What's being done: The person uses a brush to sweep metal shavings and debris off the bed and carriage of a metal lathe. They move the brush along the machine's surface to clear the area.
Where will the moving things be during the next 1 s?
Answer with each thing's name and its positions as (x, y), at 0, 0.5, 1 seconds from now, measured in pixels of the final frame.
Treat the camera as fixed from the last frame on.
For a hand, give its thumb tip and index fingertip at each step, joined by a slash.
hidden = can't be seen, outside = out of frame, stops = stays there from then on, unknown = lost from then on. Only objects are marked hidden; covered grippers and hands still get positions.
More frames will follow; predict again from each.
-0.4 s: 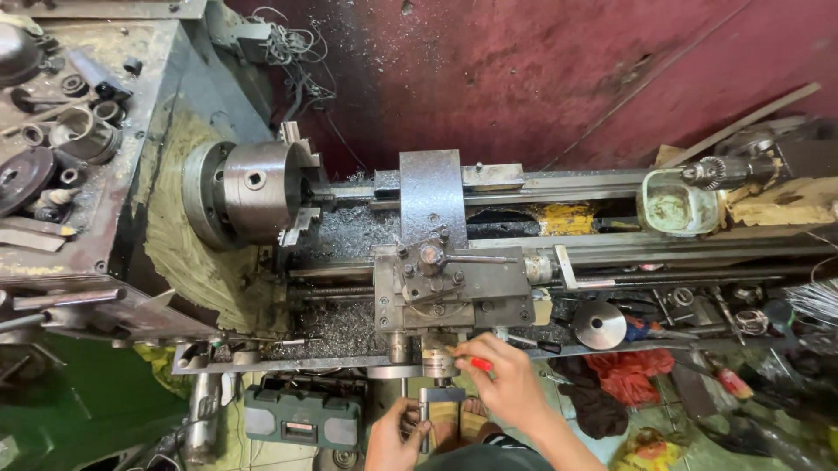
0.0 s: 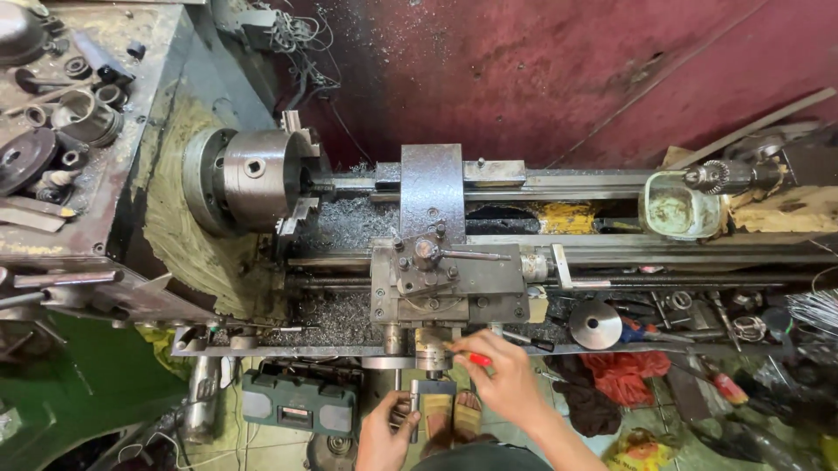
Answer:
small red-handled brush: (471, 356) (483, 350) (453, 350)
left hand: (415, 415)/(414, 402) (416, 416)/(414, 406) (409, 401)/(399, 373)
right hand: (457, 357)/(454, 350) (469, 353)/(466, 347) (440, 350)/(438, 341)

